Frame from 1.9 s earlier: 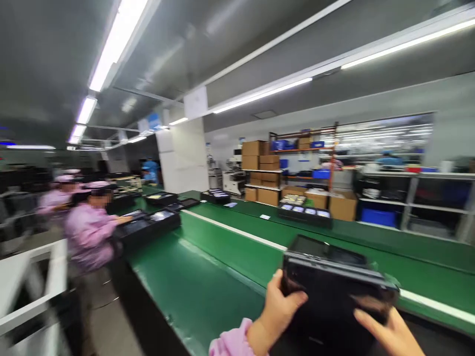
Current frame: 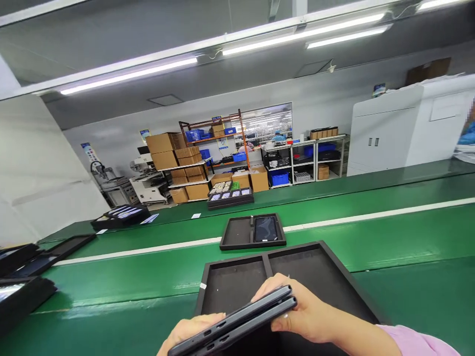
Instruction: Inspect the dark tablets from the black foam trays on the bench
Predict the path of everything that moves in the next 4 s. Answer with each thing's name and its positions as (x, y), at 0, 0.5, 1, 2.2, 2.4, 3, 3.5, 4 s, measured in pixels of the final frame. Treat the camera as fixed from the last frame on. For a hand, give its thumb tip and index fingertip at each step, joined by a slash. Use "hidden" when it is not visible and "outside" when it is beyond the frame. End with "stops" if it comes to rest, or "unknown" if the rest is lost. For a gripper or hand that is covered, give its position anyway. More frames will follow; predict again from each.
dark tablet: (237, 330) (242, 290) (243, 292) (241, 302) (239, 304) (241, 308) (243, 312) (248, 323)
dark tablet: (232, 319) (226, 229) (251, 286) (251, 298) (252, 299) (254, 304) (256, 307) (261, 317)
right hand: (274, 334)/(258, 305) (252, 281)/(243, 261) (235, 253)/(237, 255) (239, 265)/(237, 261) (239, 264)/(237, 260) (239, 262)/(238, 259) (239, 265)/(237, 258) (241, 269)/(238, 258)

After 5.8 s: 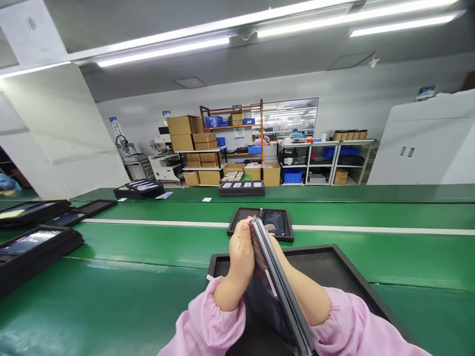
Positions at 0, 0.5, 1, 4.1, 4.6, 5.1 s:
dark tablet: (271, 287) (269, 280) (258, 262) (272, 303) (280, 304) (293, 259)
dark tablet: (286, 282) (281, 272) (269, 241) (287, 302) (299, 303) hidden
clear plastic sleeve: (267, 287) (265, 280) (258, 262) (269, 303) (279, 304) (293, 259)
left hand: (246, 223)/(257, 226) (239, 221)/(252, 225) (227, 217)/(235, 221) (250, 246)/(267, 261) (252, 251)/(264, 258) (254, 262)/(271, 260)

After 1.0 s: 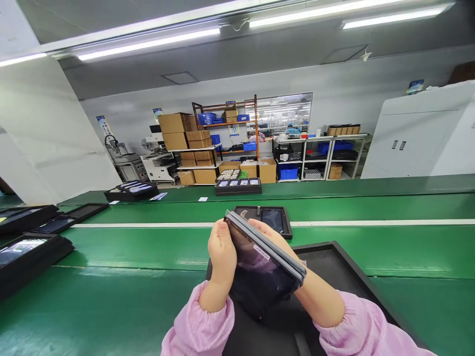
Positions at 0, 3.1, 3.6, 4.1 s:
dark tablet: (258, 267) (275, 310) (282, 307) (295, 263)
dark tablet: (269, 244) (290, 308) (302, 305) hidden
clear plastic sleeve: (258, 267) (272, 310) (281, 307) (295, 263)
left hand: (223, 222)/(233, 224) (249, 250)/(267, 263) (251, 253)/(264, 260) (254, 270)/(272, 265)
right hand: (245, 234)/(244, 222) (262, 270)/(262, 266) (288, 248)/(266, 238) (314, 243)/(308, 236)

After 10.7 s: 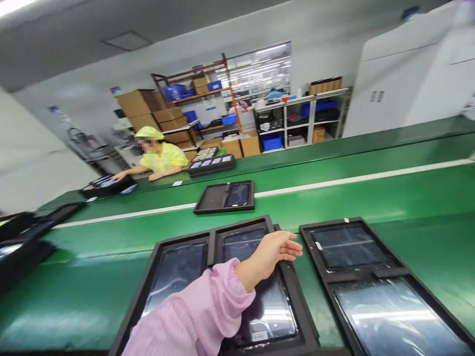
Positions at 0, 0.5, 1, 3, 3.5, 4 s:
black foam tray: (214, 277) (210, 305) (218, 298) (208, 283) stops
dark tablet: (177, 277) (171, 310) (191, 308) (176, 287) stops
dark tablet: (260, 292) (251, 291) (245, 290) (243, 273) stops
clear plastic sleeve: (177, 277) (172, 310) (193, 308) (173, 327) (187, 304) (182, 284)
clear plastic sleeve: (260, 292) (252, 291) (249, 290) (255, 278) stops
left hand: (291, 233)/(294, 239) (133, 293)/(135, 288) outside/(167, 340) unknown

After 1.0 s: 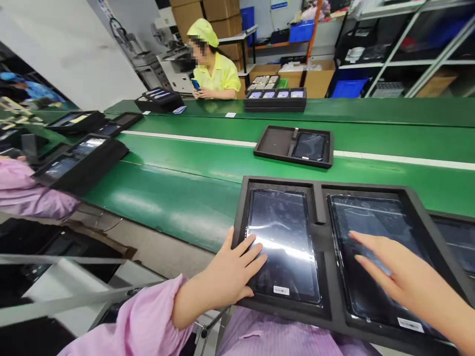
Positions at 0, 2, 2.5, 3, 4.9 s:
black foam tray: (323, 247) (320, 231) stops
dark tablet: (282, 242) (276, 222) stops
dark tablet: (379, 257) (377, 238) stops
clear plastic sleeve: (282, 242) (276, 257) (276, 237) (271, 218) (271, 218)
clear plastic sleeve: (379, 257) (375, 244) (375, 244) (375, 244) (374, 255)
right hand: (363, 261)/(351, 241) (313, 257)/(310, 271) (368, 260)/(353, 243) (460, 276)/(441, 258) (417, 239)/(402, 234)

